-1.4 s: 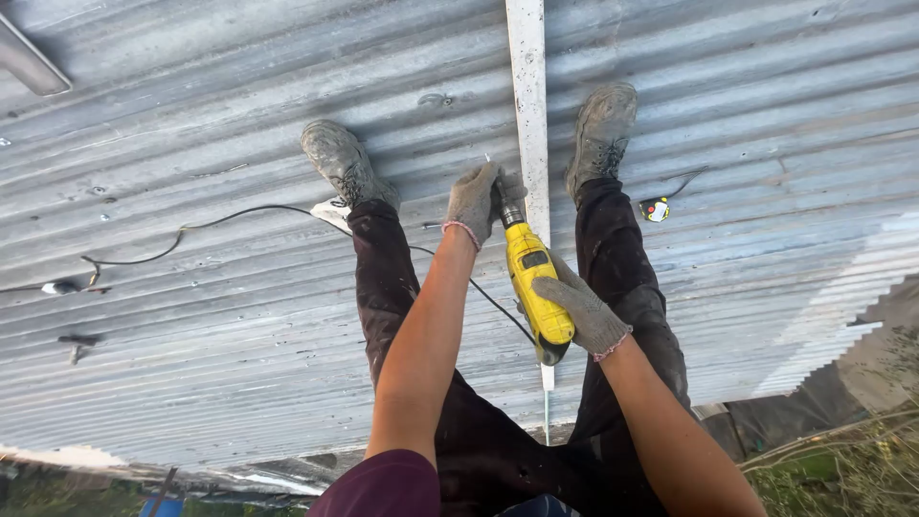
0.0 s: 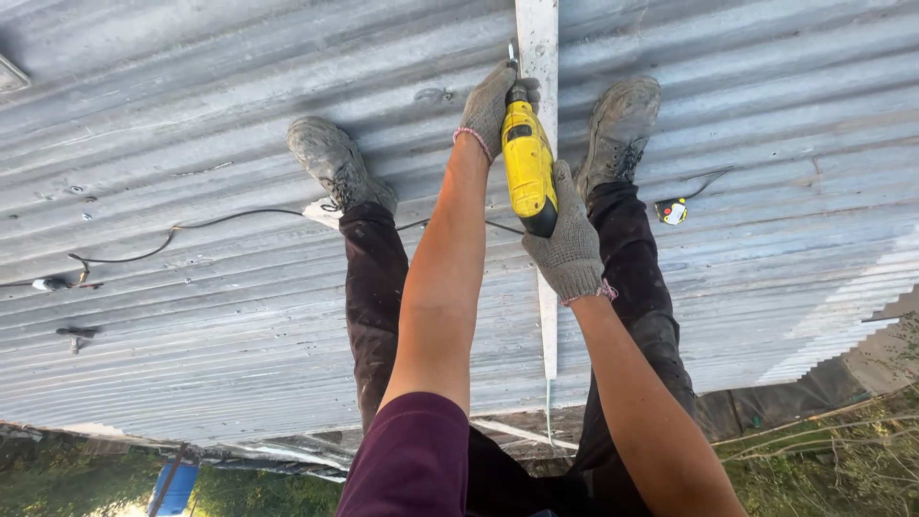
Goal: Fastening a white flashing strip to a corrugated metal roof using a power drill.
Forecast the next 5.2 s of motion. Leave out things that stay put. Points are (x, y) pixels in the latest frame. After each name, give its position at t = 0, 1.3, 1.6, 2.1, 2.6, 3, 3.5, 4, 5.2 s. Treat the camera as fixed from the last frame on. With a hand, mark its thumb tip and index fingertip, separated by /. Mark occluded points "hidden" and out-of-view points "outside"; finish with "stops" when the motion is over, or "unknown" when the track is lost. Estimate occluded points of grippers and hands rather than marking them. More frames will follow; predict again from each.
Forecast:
yellow corded power drill: (527, 161) (536, 134) (516, 134) (512, 133) (511, 130) (513, 130) (514, 130) (512, 146) (520, 155)
silver roofing screw: (511, 52) (499, 44) (501, 42) (498, 43) (496, 36) (497, 38) (499, 37) (496, 38) (505, 46)
left hand: (514, 73)/(516, 67) (431, 160)/(427, 143) (569, 173)/(491, 127) (559, 159)/(483, 117) (553, 161)/(480, 121) (555, 160)/(482, 118) (554, 161)/(482, 118) (439, 74)/(459, 88) (517, 60)/(516, 62)
right hand: (533, 234)/(562, 165) (533, 208)/(568, 140) (521, 204)/(553, 140) (515, 208)/(549, 143) (514, 212)/(547, 144) (513, 212)/(545, 141) (513, 214)/(544, 141) (514, 222)/(546, 146) (526, 219)/(551, 153)

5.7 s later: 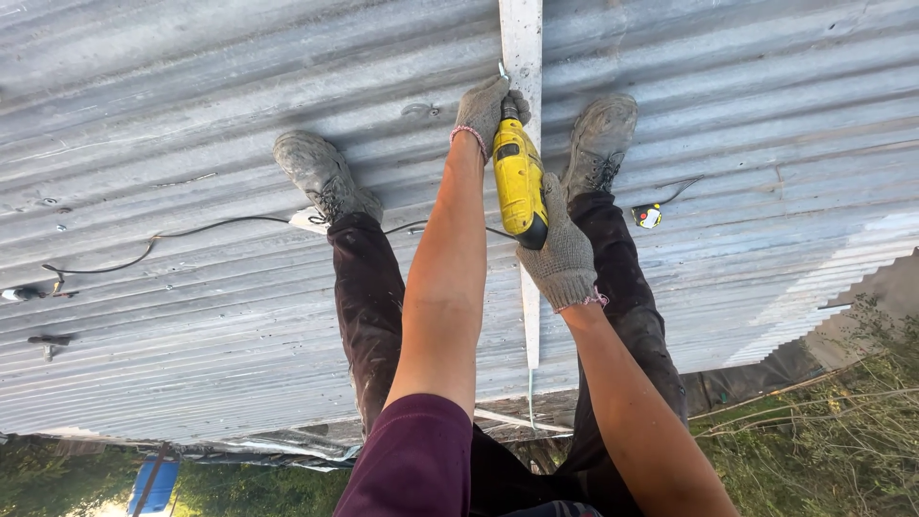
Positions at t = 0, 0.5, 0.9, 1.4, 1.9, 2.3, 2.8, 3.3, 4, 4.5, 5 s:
yellow corded power drill: (517, 175) (514, 161) (511, 157) (507, 152) (506, 146) (506, 141) (510, 141) (511, 140) (504, 134) (503, 147) (519, 160)
silver roofing screw: (501, 69) (503, 68) (496, 70) (493, 67) (493, 65) (494, 63) (494, 63) (492, 65) (491, 62) (484, 54) (496, 66)
left hand: (510, 77)/(510, 80) (561, 179)/(514, 170) (543, 175)/(492, 158) (535, 171)/(484, 154) (538, 159)/(485, 144) (538, 156)/(488, 141) (545, 153)/(491, 139) (543, 149)/(489, 138) (531, 149)/(506, 138) (489, 123)/(516, 118) (513, 175)/(506, 130)
right hand: (526, 242)/(549, 178) (517, 236)/(535, 187) (523, 238)/(542, 174) (513, 231)/(536, 166) (511, 226)/(537, 163) (512, 227)/(540, 162) (520, 219)/(543, 162) (523, 216)/(545, 159) (514, 213)/(539, 146) (508, 208)/(548, 153) (525, 231)/(549, 155)

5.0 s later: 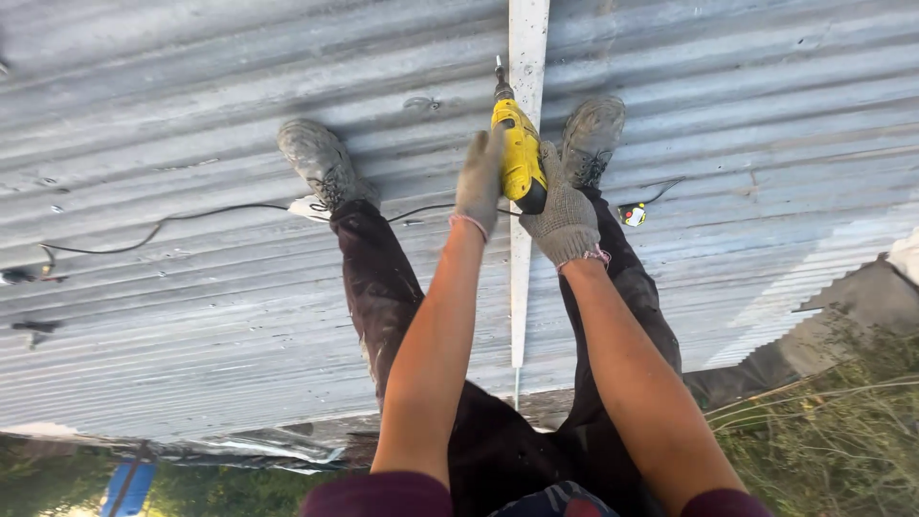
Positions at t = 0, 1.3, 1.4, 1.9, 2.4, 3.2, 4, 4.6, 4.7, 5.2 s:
yellow corded power drill: (517, 149) (515, 121) (515, 123) (516, 117) (513, 122) (512, 122) (508, 109) stops
silver roofing screw: (498, 60) (498, 34) (498, 36) (502, 32) hidden hidden hidden hidden hidden hidden
left hand: (511, 164)/(506, 121) (547, 140)/(488, 114) (547, 140)/(488, 116) (549, 132)/(489, 110) (540, 136)/(486, 120) (542, 135)/(486, 118) (535, 118)/(482, 102) (536, 120)/(482, 100) (538, 118)/(483, 101) (536, 126)/(483, 104)
right hand: (521, 216)/(546, 145) (527, 188)/(546, 137) (529, 191)/(547, 142) (530, 183)/(547, 138) (534, 183)/(548, 136) (529, 181)/(544, 131) (524, 168)/(540, 120) (522, 171)/(541, 125) (524, 168)/(541, 122) (521, 178)/(542, 123)

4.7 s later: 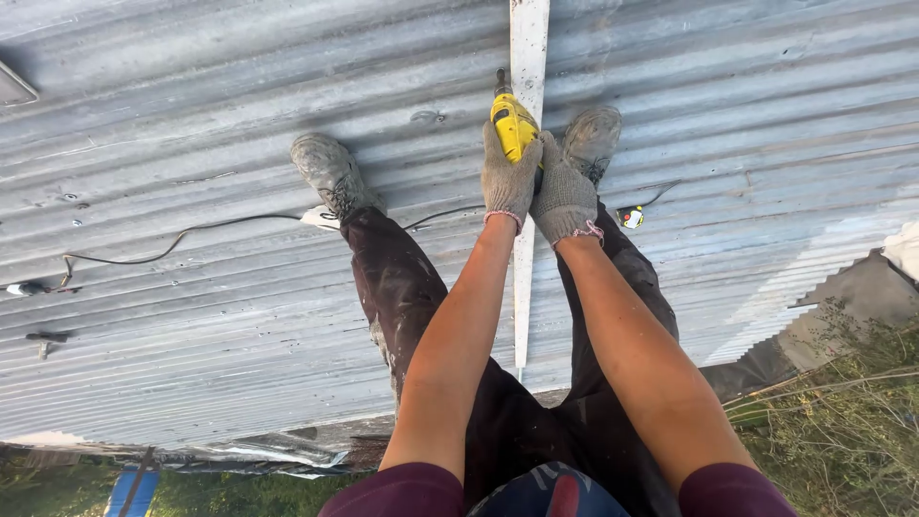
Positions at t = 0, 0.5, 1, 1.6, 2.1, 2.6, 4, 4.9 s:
yellow corded power drill: (513, 125) (512, 129) (464, 304) (348, 466) outside outside outside (410, 510)
left hand: (541, 136)/(489, 119) (539, 143)/(488, 122) (487, 334)/(451, 267) outside/(330, 465) outside/(337, 484) (370, 509)/(369, 469) (485, 502)/(473, 497) (596, 473)/(604, 436)
right hand: (528, 181)/(543, 137) (525, 190)/(544, 139) (497, 279)/(513, 251) (357, 432)/(369, 379) outside/(427, 473) outside/(438, 485) outside/(409, 514) (411, 506)/(413, 480)

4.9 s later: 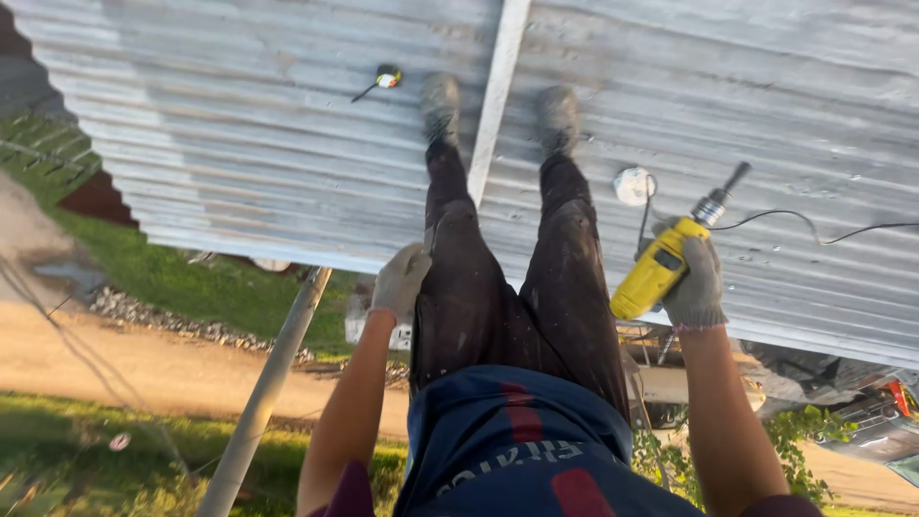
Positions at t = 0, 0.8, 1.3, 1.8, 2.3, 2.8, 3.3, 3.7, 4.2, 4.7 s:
yellow corded power drill: (661, 264) (582, 334) (601, 339) (564, 304) (598, 314) (604, 326) (600, 332) (608, 309) (550, 282) (507, 265)
silver roofing screw: (584, 138) (584, 138) (584, 138) (584, 138) (584, 138) (584, 138) (584, 138) (578, 136) (552, 172) (506, 169)
left hand: (428, 256)/(420, 246) (397, 276)/(390, 263) (402, 284)/(392, 266) (376, 143)/(369, 129) (496, 181)/(488, 163) (581, 185)/(563, 190) (579, 137)/(567, 157) (578, 143)/(573, 143) (555, 181)/(558, 186) (511, 179)/(510, 189)
right hand: (686, 238)/(674, 217) (594, 314)/(588, 296) (616, 318)/(608, 301) (575, 281)/(571, 268) (604, 289)/(592, 277) (618, 302)/(595, 287) (605, 325)/(592, 311) (621, 303)/(595, 294) (549, 261)/(544, 248) (504, 235)/(502, 226)

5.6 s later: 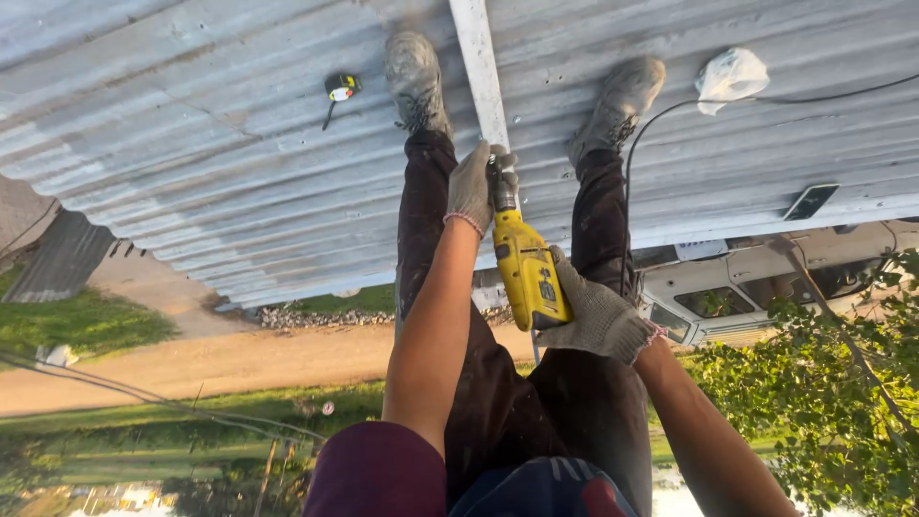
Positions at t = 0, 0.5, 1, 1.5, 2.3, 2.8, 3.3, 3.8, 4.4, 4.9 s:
yellow corded power drill: (526, 267) (534, 267) (544, 236) (528, 206) (518, 130) (516, 124) (519, 114) (527, 82) (485, 81) (533, 124)
silver roofing screw: (492, 158) (498, 137) (504, 117) (509, 98) (508, 31) (506, 26) (503, 26) (463, 22) (464, 14) (464, 14)
left hand: (492, 141)/(503, 153) (500, 142)/(508, 156) (492, 132)/(502, 141) (534, 108)/(535, 113) (513, 56)/(512, 59) (511, 53)/(510, 53) (493, 38)/(505, 47) (391, 76)/(402, 70) (522, 85)/(483, 99) (482, 38)/(489, 64)
right hand: (529, 331)/(555, 255) (534, 345)/(541, 259) (542, 305)/(573, 236) (540, 257)/(556, 205) (533, 185)/(550, 131) (532, 181)/(547, 125) (533, 173)/(550, 115) (544, 139)/(559, 72) (510, 131)/(517, 80) (571, 180)/(569, 117)

